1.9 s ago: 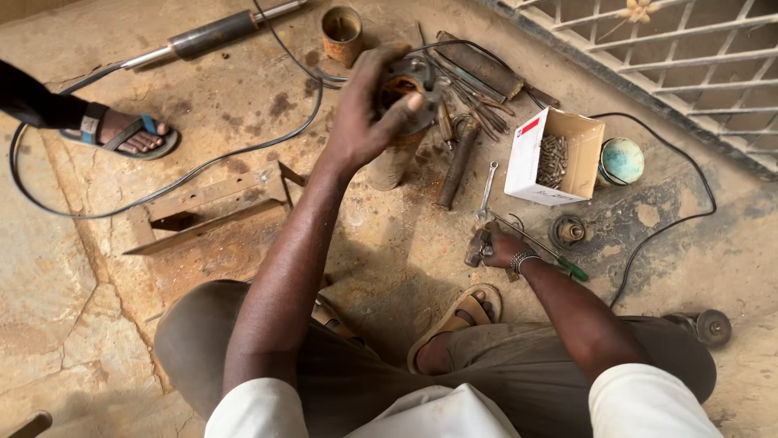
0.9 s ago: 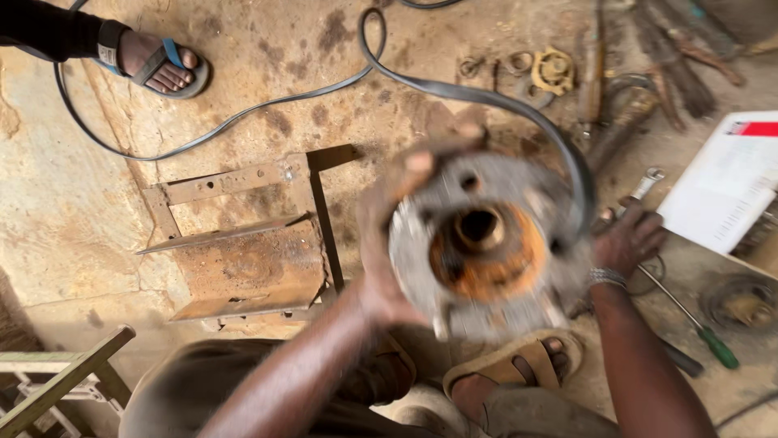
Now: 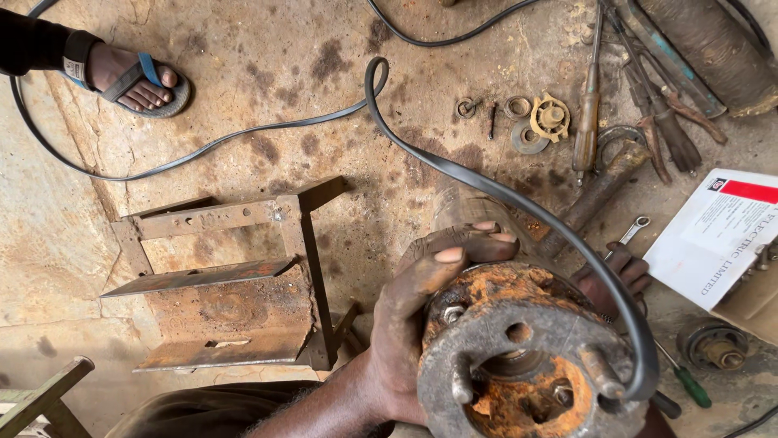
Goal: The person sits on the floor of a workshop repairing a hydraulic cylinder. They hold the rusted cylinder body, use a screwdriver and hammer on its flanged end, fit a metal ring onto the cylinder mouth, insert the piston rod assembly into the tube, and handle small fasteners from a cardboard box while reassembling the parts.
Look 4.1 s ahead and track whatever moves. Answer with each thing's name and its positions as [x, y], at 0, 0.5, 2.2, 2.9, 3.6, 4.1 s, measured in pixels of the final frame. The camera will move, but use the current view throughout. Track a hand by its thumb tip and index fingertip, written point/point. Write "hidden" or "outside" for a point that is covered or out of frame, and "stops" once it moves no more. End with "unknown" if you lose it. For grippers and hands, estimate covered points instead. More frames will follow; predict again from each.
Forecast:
rusty flanged cylinder body: [517, 316] [483, 289] hidden [494, 311] [496, 309] [498, 278]
silver combination wrench: [622, 243] [619, 237] hidden [620, 282] [611, 286] [662, 404]
left hand: [473, 325]/[462, 232] [455, 383]/[431, 220] unknown
right hand: [592, 261]/[620, 257] [589, 248]/[608, 235] [583, 293]/[583, 279] [622, 294]/[644, 247] [633, 289]/[648, 250] [611, 372]/[595, 345]

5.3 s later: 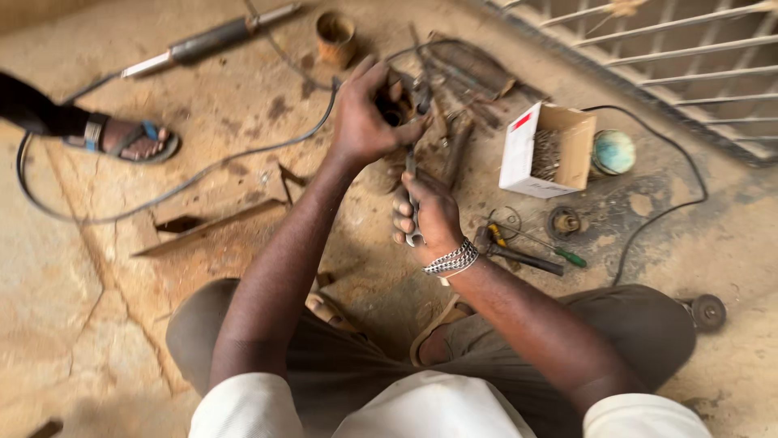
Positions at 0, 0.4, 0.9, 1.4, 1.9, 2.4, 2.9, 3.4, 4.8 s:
silver combination wrench: [412, 195] [461, 154] [439, 169] [449, 145] [449, 146] [424, 171] [420, 171] [448, 164] [455, 180]
left hand: [415, 118]/[385, 99] [427, 87]/[386, 68] [415, 112]/[392, 31] [410, 97]/[393, 54] [424, 111]/[393, 69] [417, 111]/[400, 79] [418, 120]/[395, 101] [418, 121]/[396, 104] [417, 96]/[385, 76]
right hand: [408, 176]/[400, 181] [463, 162]/[449, 171] [442, 169]/[425, 175] [439, 141]/[428, 151] [446, 140]/[435, 155] [413, 177]/[415, 172] [424, 163]/[405, 173] [443, 155]/[427, 171] [462, 187]/[441, 193]

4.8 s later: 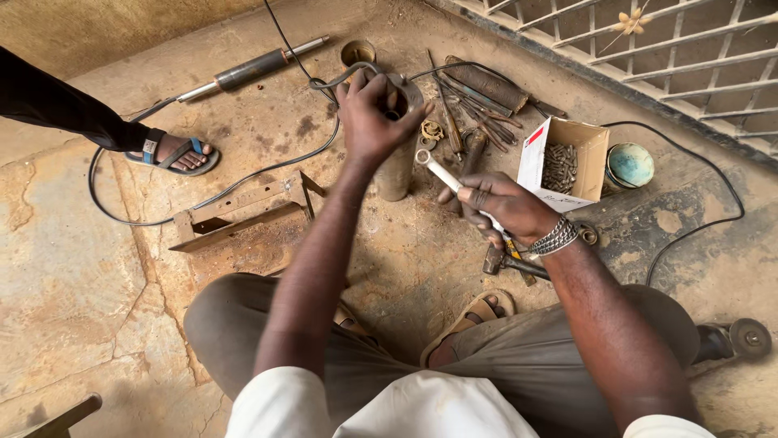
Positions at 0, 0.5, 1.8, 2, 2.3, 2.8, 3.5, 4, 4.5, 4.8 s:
rusty flanged cylinder body: [395, 152] [396, 153] [405, 151] [405, 155] [401, 160] [406, 155] stops
silver combination wrench: [459, 190] [461, 190] [456, 170] [456, 176] [447, 180] [439, 181] [477, 183] [465, 190] [457, 173] [468, 171]
left hand: [425, 113]/[396, 96] [408, 151]/[403, 83] [431, 127]/[404, 81] [430, 123]/[407, 89] [432, 136]/[406, 81] [435, 129]/[411, 81] [413, 129]/[391, 76] [432, 113]/[422, 76] [442, 128]/[432, 96] [444, 129]/[428, 102]
right hand: [465, 197]/[447, 203] [462, 187]/[444, 196] [453, 167]/[440, 177] [456, 173]/[441, 180] [461, 189]/[444, 187] [443, 189]/[431, 194] [478, 194]/[462, 199] [467, 194]/[451, 201] [460, 173]/[446, 178] [472, 173]/[458, 176]

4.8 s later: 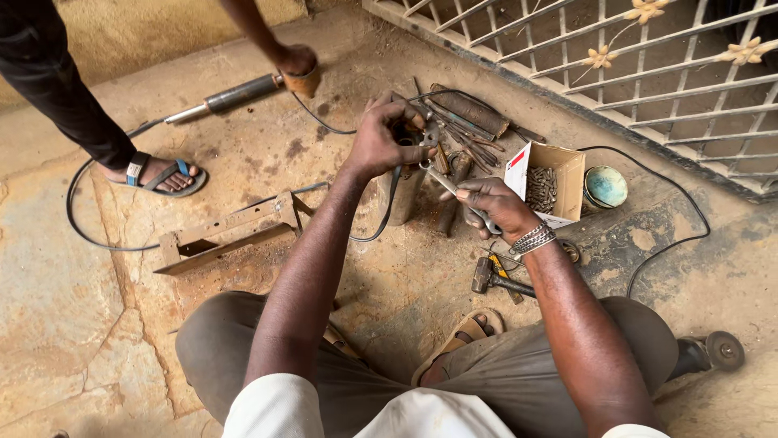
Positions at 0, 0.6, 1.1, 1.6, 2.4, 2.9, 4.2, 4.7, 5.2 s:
silver combination wrench: [457, 193] [457, 187] [452, 194] [433, 201] [446, 199] [434, 204] [432, 203] [450, 266] hidden
flat black power cable: [298, 190] [298, 190] [298, 190] [298, 190] [298, 190] [298, 190] [298, 190] [325, 236] [308, 149]
left hand: [434, 154]/[419, 128] [434, 155]/[418, 133] [430, 145]/[409, 148] [427, 154]/[403, 152] [415, 153]/[391, 147] [414, 151]/[389, 150] [429, 160]/[388, 89] [373, 192]/[377, 131] [378, 223]/[388, 161]
right hand: [461, 195]/[447, 199] [459, 184]/[451, 190] [460, 201]/[437, 198] [442, 214]/[430, 209] [448, 194]/[438, 208] [435, 213]/[421, 217] [434, 223]/[428, 226] [473, 279]/[467, 272] [493, 277]/[484, 262]

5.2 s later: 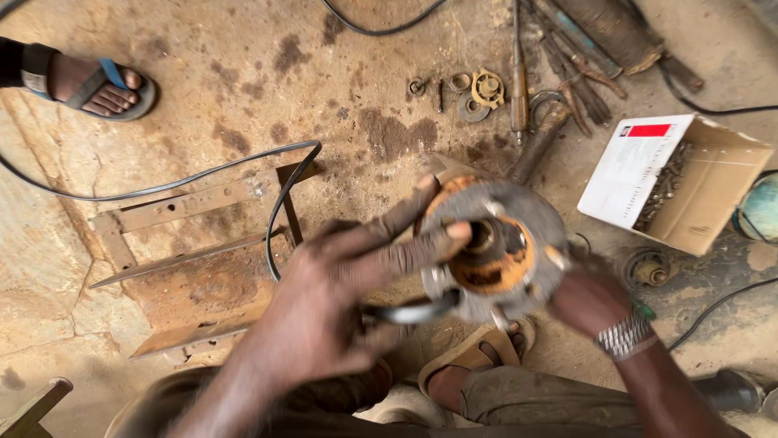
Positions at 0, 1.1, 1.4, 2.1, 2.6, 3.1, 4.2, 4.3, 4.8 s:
rusty flanged cylinder body: [484, 237] [490, 226] [494, 236] [468, 209] [468, 209] [468, 209] [468, 209] [459, 209] [373, 215]
small black-handled hammer: hidden hidden [526, 332] [548, 298] stops
flat black power cable: [292, 176] [312, 158] [280, 161] [349, 128] [168, 80] [162, 146] [247, 71] stops
left hand: [416, 313]/[457, 238] [439, 335]/[475, 243] [396, 272]/[457, 226] [348, 190]/[306, 114] [297, 158]/[223, 105] [471, 101]/outside [515, 204]/[519, 80] [488, 211]/[488, 84] [348, 211]/[286, 97]
right hand: [551, 290]/[542, 258] [514, 328]/[496, 285] [521, 326]/[510, 284] [538, 302]/[527, 248] [520, 307]/[523, 223] [516, 277]/[562, 179] [512, 279]/[539, 181] [515, 281]/[536, 186] [462, 179]/[467, 165]

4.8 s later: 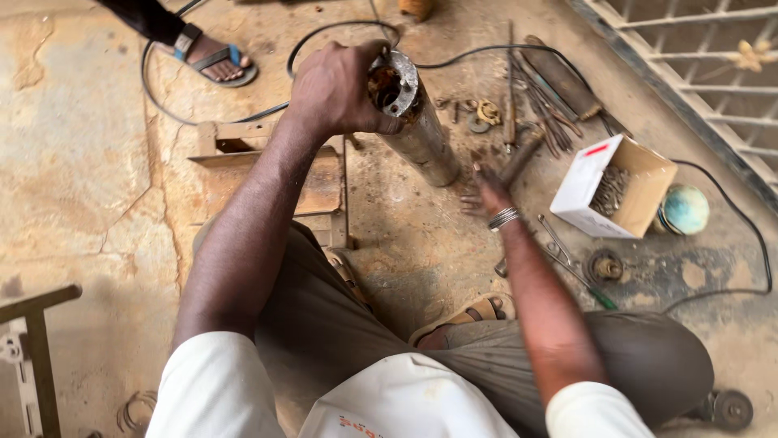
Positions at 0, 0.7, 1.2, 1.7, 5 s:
rusty flanged cylinder body: [417, 128] [377, 149] [341, 169] [332, 168] [381, 166]
left hand: [403, 119]/[388, 40] [319, 161]/[323, 87] [267, 175]/[262, 114] [245, 134]/[233, 130] unknown
right hand: [467, 158]/[469, 164] [434, 161]/[433, 164] [414, 175]/[411, 188] [421, 163]/[451, 189] [449, 160]/[450, 147]

